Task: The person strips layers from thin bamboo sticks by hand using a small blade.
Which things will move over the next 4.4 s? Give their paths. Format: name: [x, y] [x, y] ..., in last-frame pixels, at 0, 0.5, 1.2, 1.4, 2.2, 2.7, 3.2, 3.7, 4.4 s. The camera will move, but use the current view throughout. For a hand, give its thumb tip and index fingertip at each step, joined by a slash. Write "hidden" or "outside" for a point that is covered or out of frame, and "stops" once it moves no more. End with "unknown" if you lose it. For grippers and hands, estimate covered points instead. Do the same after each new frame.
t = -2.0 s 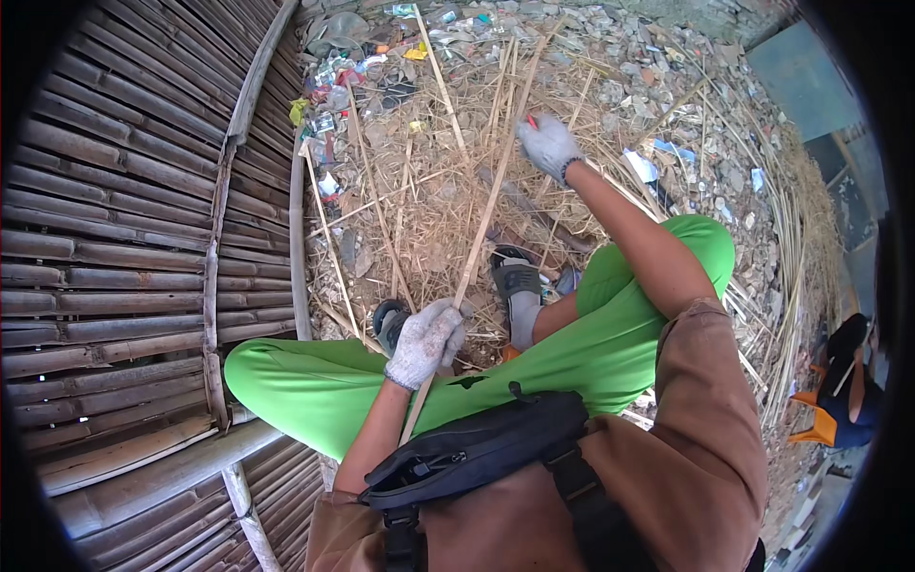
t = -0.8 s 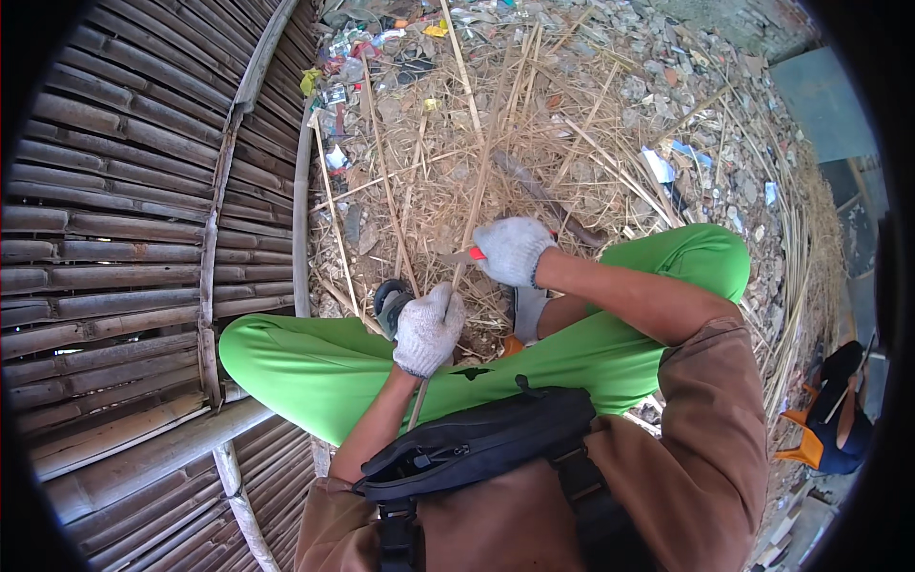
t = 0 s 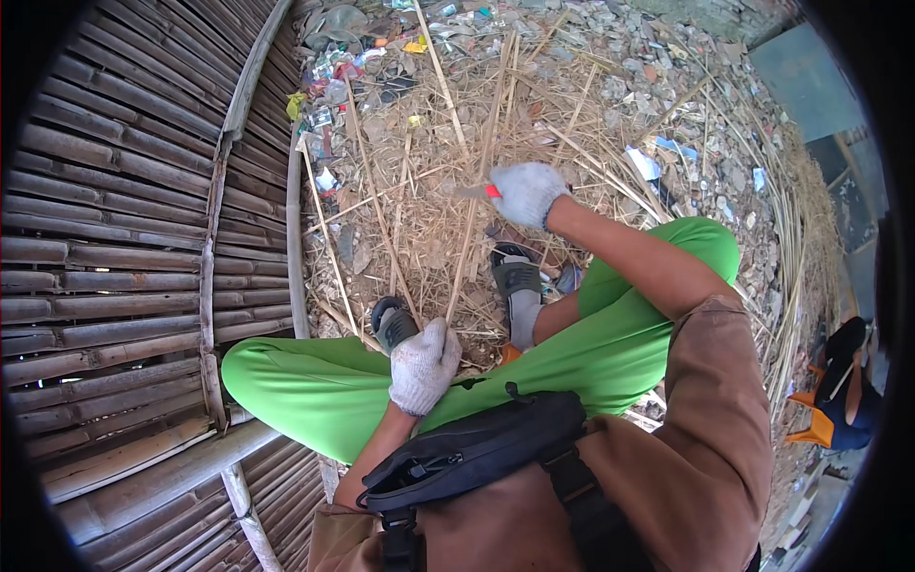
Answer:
small knife with red handle: [492, 190] [554, 111] [470, 264] [477, 256] [492, 234] [474, 268] [482, 255] [484, 239] [477, 252]
thin shaved bamboo strip: [467, 236] [499, 238] [457, 270] [456, 270] [465, 271] [458, 273] [460, 275] [457, 276] [447, 295]
left hand: [452, 334]/[446, 334] [459, 359]/[449, 343] [445, 312]/[452, 311] [447, 317]/[451, 316] [452, 328]/[450, 320] [444, 329]/[443, 323] [445, 335]/[444, 328] [437, 351]/[436, 343] [419, 385]/[423, 379]
right hand: [496, 199]/[508, 192] [556, 118]/[565, 121] [476, 270]/[485, 264] [485, 262]/[490, 255] [500, 243]/[507, 239] [482, 276]/[489, 270] [494, 261]/[499, 255] [493, 249]/[498, 241] [482, 261]/[489, 255]

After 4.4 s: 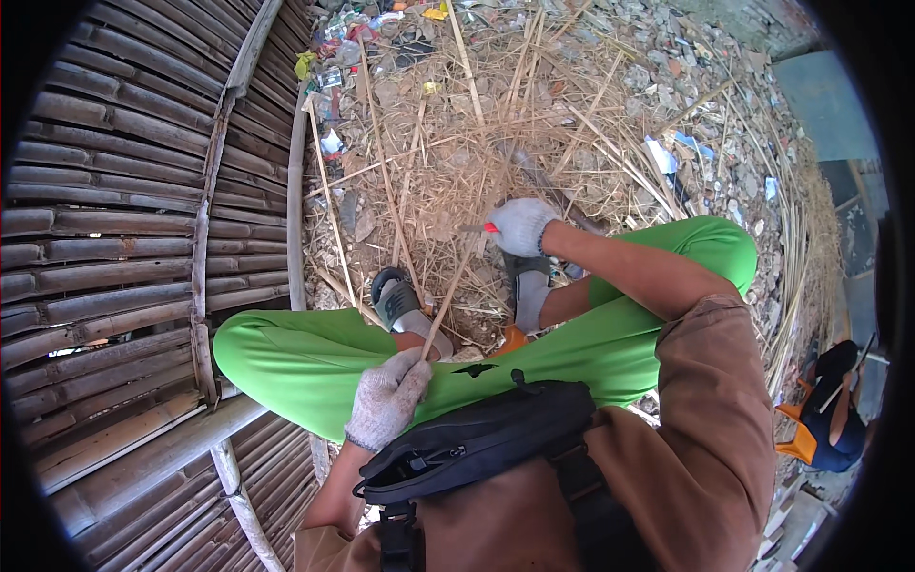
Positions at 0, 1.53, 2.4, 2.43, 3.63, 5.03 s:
small knife with red handle: [490, 227] [473, 189] [473, 209] [480, 196] [537, 136] [510, 167]
thin shaved bamboo strip: [460, 272] [463, 221] [450, 218] [453, 218] [493, 216] [484, 204]
left hand: [425, 366]/[428, 359] [456, 275]/[464, 272] [445, 267]/[456, 272] [449, 273]/[459, 278] [466, 307]/[472, 308] [453, 290]/[467, 292]
right hand: [495, 237]/[502, 232] [456, 190]/[462, 214] [475, 217]/[486, 210] [483, 202]/[495, 197] [549, 136]/[549, 129] [489, 170]/[496, 184]

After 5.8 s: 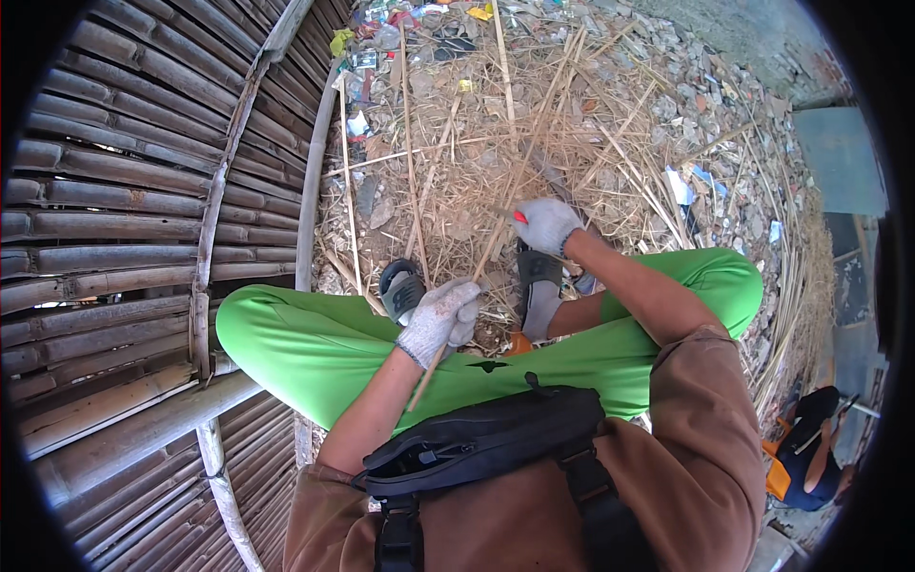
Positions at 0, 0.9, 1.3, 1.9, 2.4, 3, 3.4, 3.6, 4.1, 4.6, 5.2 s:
small knife with red handle: [518, 216] [512, 227] [531, 203] [522, 199] [503, 234] [506, 242] [497, 247] [485, 270] [504, 238] [518, 214] [500, 244]
thin shaved bamboo strip: [496, 232] [498, 232] [502, 226] [507, 222] [479, 238] [478, 250] stops
right hand: [515, 222]/[524, 222] [516, 234]/[521, 231] [538, 208]/[546, 206] [501, 200]/[502, 219] [493, 239]/[508, 244] [503, 250]/[513, 248] [495, 256]/[506, 254] [488, 274]/[498, 272] [504, 247]/[512, 243] [522, 224]/[528, 221] [504, 247]/[512, 245]

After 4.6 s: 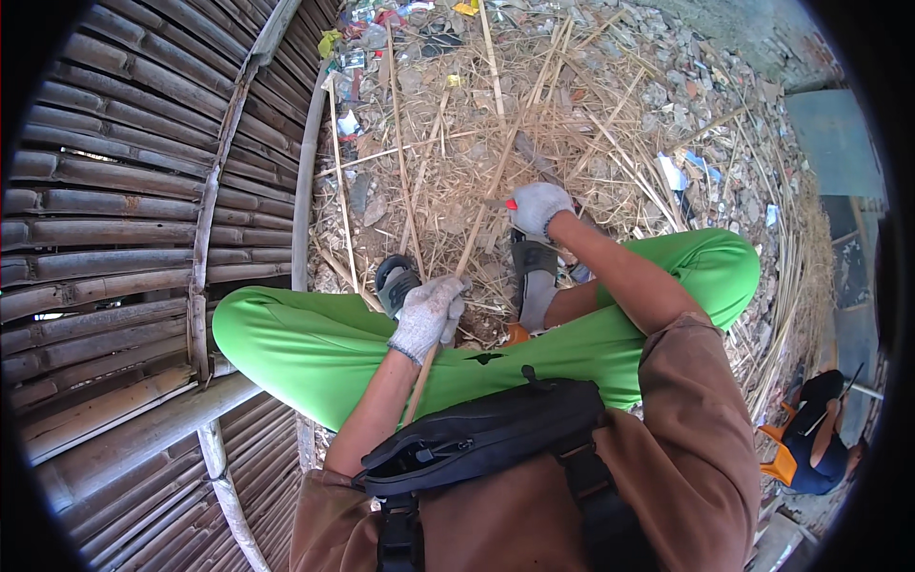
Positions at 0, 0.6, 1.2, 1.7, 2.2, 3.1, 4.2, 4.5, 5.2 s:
small knife with red handle: [510, 204] [492, 235] [497, 196] [496, 188] [500, 197] [486, 185] [513, 158] [473, 214] [516, 181]
left hand: [457, 283]/[466, 286] [458, 282]/[465, 282] [456, 289]/[464, 290] [455, 293]/[460, 293] [455, 292]/[461, 292] [437, 293]/[451, 299] [446, 301]/[453, 302] [432, 290]/[445, 299] [446, 293]/[454, 306]
right hand: [514, 214]/[521, 212] [497, 237]/[506, 236] [501, 201]/[508, 199] [501, 195]/[510, 195] [503, 199]/[513, 199] [494, 188]/[503, 189] [514, 166]/[521, 165] [477, 220]/[487, 222] [518, 191]/[528, 192]

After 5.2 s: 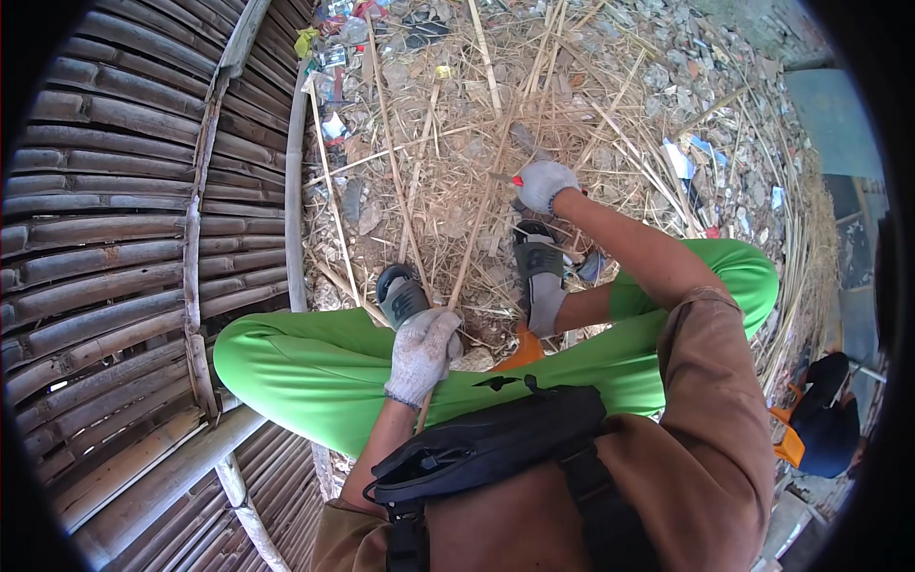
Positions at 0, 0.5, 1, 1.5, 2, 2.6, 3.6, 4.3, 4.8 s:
small knife with red handle: [518, 180] [510, 180] [516, 190] [488, 191] [489, 204] [427, 271] [821, 260] [692, 335] [704, 318]
thin shaved bamboo strip: [472, 243] [469, 238] [475, 231] [472, 219] [432, 238] [412, 267] [416, 174] hidden hidden
left hand: [452, 315]/[461, 327] [451, 305]/[461, 315] [446, 301]/[461, 310] [443, 309]/[463, 305] [421, 294]/[417, 256] [289, 360]/[324, 303] [394, 292]/[389, 268] [427, 256]/[416, 227] [402, 262]/[393, 231]
right hand: [520, 191]/[531, 190] [511, 191]/[521, 192] [514, 202]/[522, 202] [461, 193]/[465, 213] [480, 212]/[483, 196] [430, 274]/[437, 267] [814, 247]/[802, 247] [690, 334]/[698, 333] [696, 316]/[699, 314]

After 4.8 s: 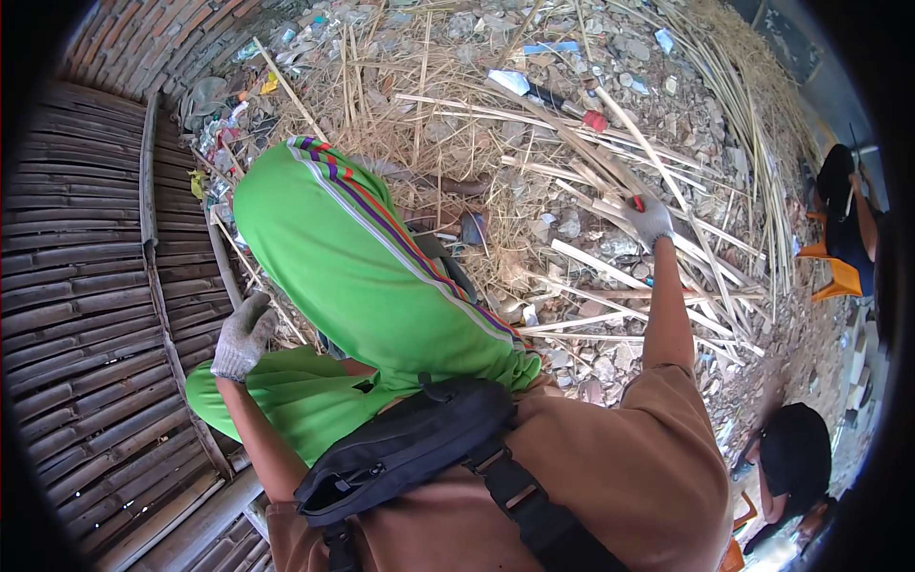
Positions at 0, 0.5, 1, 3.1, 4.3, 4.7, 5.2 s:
small knife with red handle: [638, 204] [612, 244] [637, 198] hidden [292, 230] [290, 259] [298, 255]
flat brownish bamboo strip: [586, 150] [600, 155] [584, 148] outside outside [288, 544] hidden
left hand: [270, 315]/[264, 297] [279, 332]/[274, 317] [281, 329]/[276, 313] [139, 295]/[132, 255] [179, 553]/[164, 540] [273, 551]/[265, 542] outside
right hand: [624, 208]/[631, 204] [603, 251]/[612, 246] [632, 204]/[641, 201] unknown

